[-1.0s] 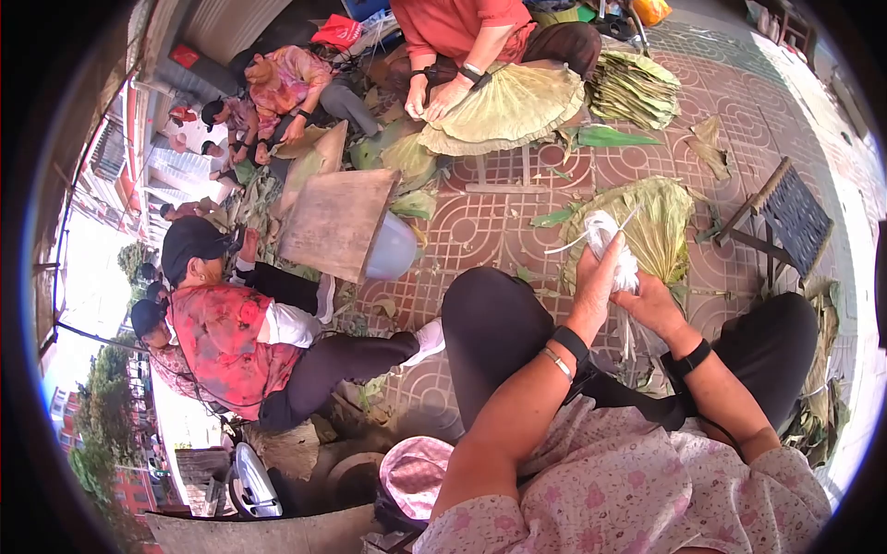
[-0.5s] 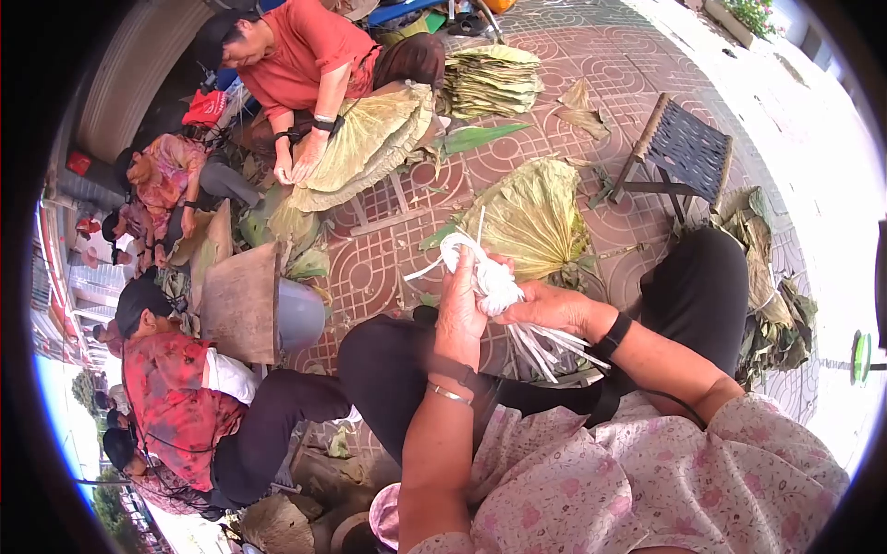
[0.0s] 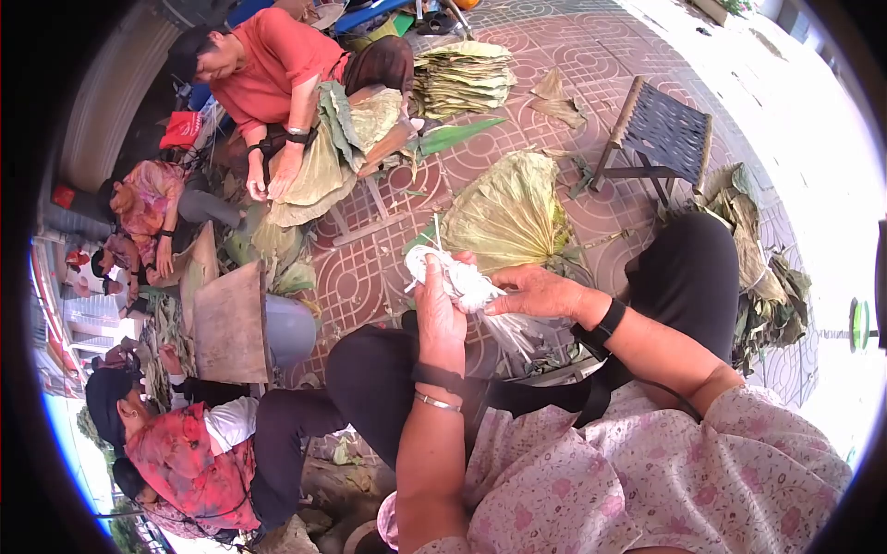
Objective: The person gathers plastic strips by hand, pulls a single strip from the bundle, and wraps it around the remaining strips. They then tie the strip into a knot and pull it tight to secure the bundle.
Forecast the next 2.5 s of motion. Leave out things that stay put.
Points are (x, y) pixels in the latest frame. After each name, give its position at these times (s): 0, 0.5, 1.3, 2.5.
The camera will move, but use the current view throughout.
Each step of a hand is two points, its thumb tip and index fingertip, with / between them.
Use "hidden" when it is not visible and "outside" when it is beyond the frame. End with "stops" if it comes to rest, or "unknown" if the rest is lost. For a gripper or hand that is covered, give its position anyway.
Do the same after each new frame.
bundle of white plastic strips: (467, 285) (454, 284) (461, 297) (478, 271)
left hand: (427, 256)/(445, 254) (414, 265)/(432, 260) (426, 270)/(439, 267) (475, 261)/(480, 249)
right hand: (489, 313)/(485, 296) (489, 311)/(487, 290) (511, 332)/(506, 326) (489, 287)/(477, 277)

